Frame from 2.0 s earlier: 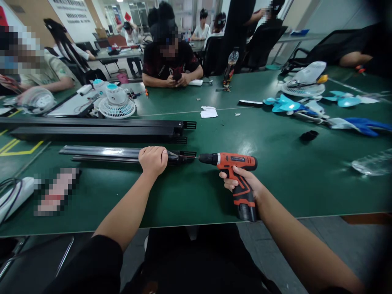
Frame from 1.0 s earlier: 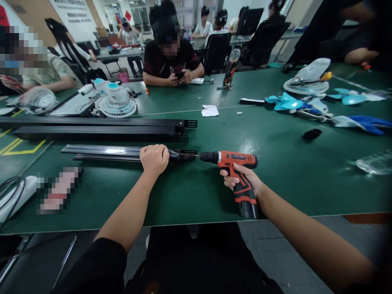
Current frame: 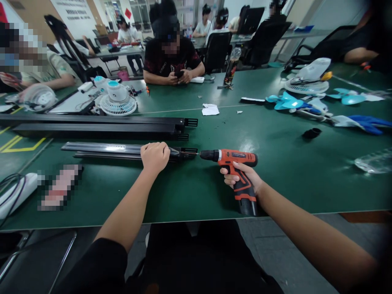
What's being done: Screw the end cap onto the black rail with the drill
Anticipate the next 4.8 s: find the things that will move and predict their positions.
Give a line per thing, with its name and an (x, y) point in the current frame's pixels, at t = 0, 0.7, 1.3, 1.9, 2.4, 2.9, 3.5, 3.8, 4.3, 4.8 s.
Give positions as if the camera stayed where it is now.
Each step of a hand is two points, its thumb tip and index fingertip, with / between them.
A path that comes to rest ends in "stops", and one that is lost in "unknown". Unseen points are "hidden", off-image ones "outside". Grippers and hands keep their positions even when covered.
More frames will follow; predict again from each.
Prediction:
left hand: (165, 147)/(168, 152) (165, 146)/(166, 152) (167, 147)/(169, 149) (167, 147)/(169, 144) (165, 152)/(167, 142) (167, 151)/(168, 144) stops

